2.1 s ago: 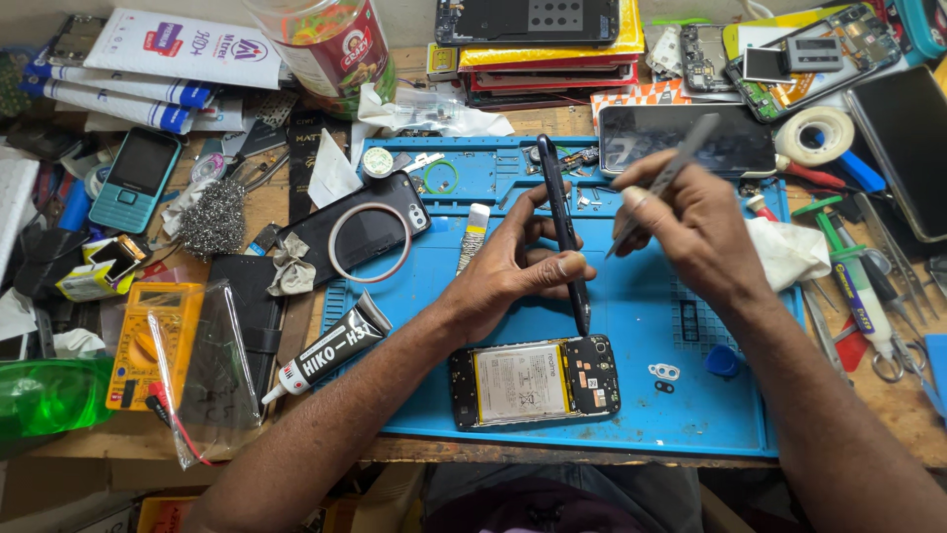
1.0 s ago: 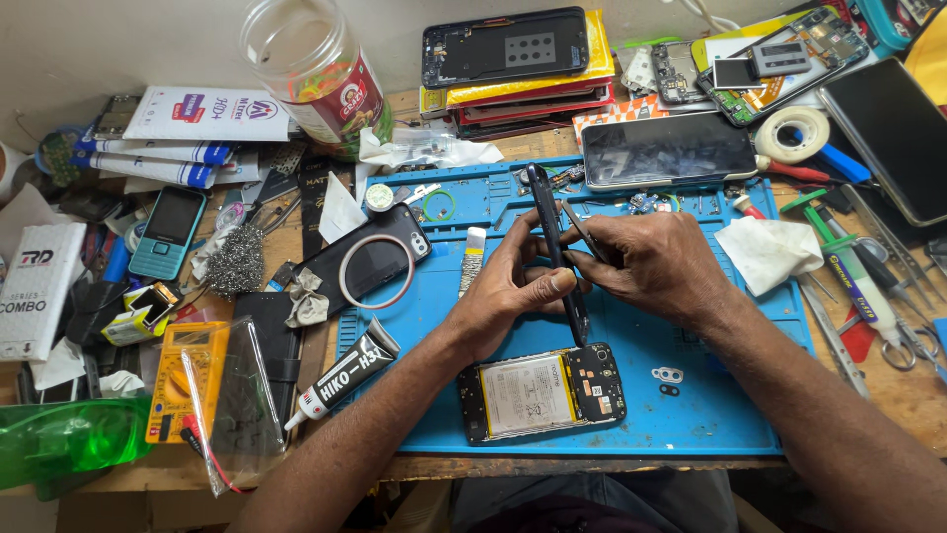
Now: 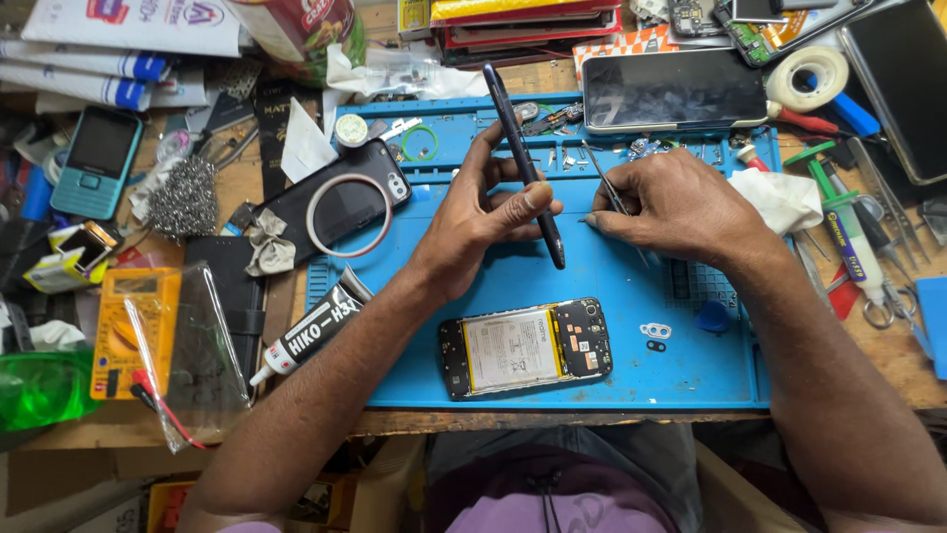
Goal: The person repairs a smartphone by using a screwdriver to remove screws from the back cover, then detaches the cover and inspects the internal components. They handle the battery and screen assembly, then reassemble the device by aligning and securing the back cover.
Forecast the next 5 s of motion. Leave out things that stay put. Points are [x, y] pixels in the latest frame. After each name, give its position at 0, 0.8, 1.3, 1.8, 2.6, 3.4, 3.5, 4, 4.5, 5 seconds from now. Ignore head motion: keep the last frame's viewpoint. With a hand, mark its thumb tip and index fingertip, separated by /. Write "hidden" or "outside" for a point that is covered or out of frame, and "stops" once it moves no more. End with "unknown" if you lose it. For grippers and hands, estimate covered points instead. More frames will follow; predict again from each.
black phone back cover: [524, 164] [526, 167] [530, 169] [451, 110] [461, 113] [469, 118] [469, 120] [479, 124] [482, 130] [491, 127]
left hand: [539, 194]/[512, 127] [543, 199]/[517, 133] [545, 190]/[518, 122] [472, 131]/[447, 68] [484, 142]/[451, 77] [490, 147]/[456, 82] [488, 150]/[457, 83] [496, 155]/[466, 85] [498, 159]/[465, 89] [512, 168]/[479, 98]
right hand: [599, 226]/[608, 218] [596, 231]/[599, 218] [587, 174]/[590, 167] [552, 201]/[557, 191] [546, 210]/[553, 197] [551, 223]/[559, 206] [566, 223]/[566, 209] [611, 221]/[611, 209] [587, 225]/[582, 214] [579, 222]/[587, 214]

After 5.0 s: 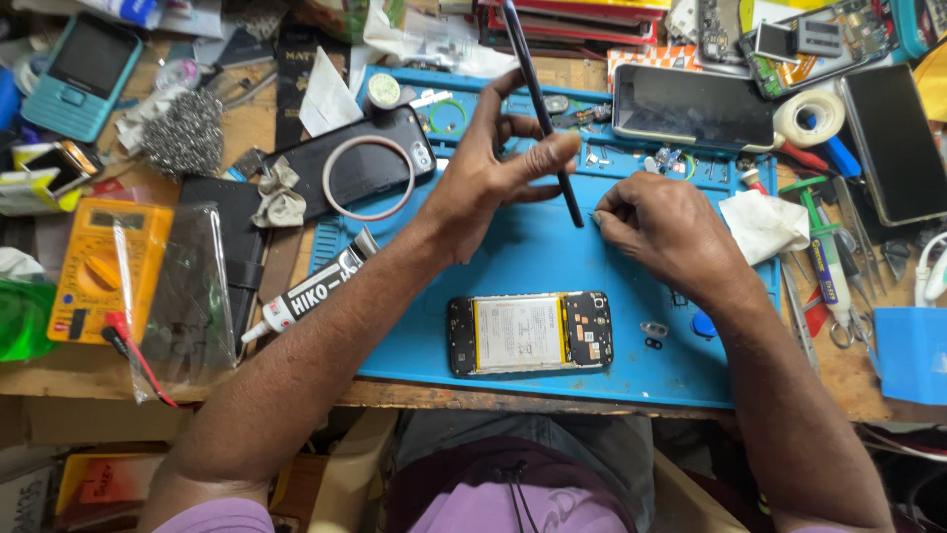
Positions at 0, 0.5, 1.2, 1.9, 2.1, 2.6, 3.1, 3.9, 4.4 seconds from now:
black phone back cover: [542, 113] [518, 100] [533, 116] [536, 116] [537, 122] [539, 120] [543, 125] [571, 174] [582, 188]
tiny black side button piece: [601, 219] [601, 219] [605, 215] [608, 211] hidden hidden hidden [617, 137] [592, 154]
left hand: [565, 154]/[527, 85] [547, 125]/[510, 65] [562, 144]/[516, 70] [563, 148]/[516, 72] [566, 150]/[524, 76] [565, 154]/[524, 76] [567, 153]/[528, 80] [587, 194]/[568, 132] [592, 214]/[578, 141]
right hand: [600, 222]/[607, 215] [607, 211]/[606, 199] [607, 201]/[616, 189] [617, 218]/[617, 206] [606, 214]/[613, 205] [612, 214]/[610, 204] [624, 177]/[624, 167] [625, 156]/[621, 137] [596, 177]/[587, 153]

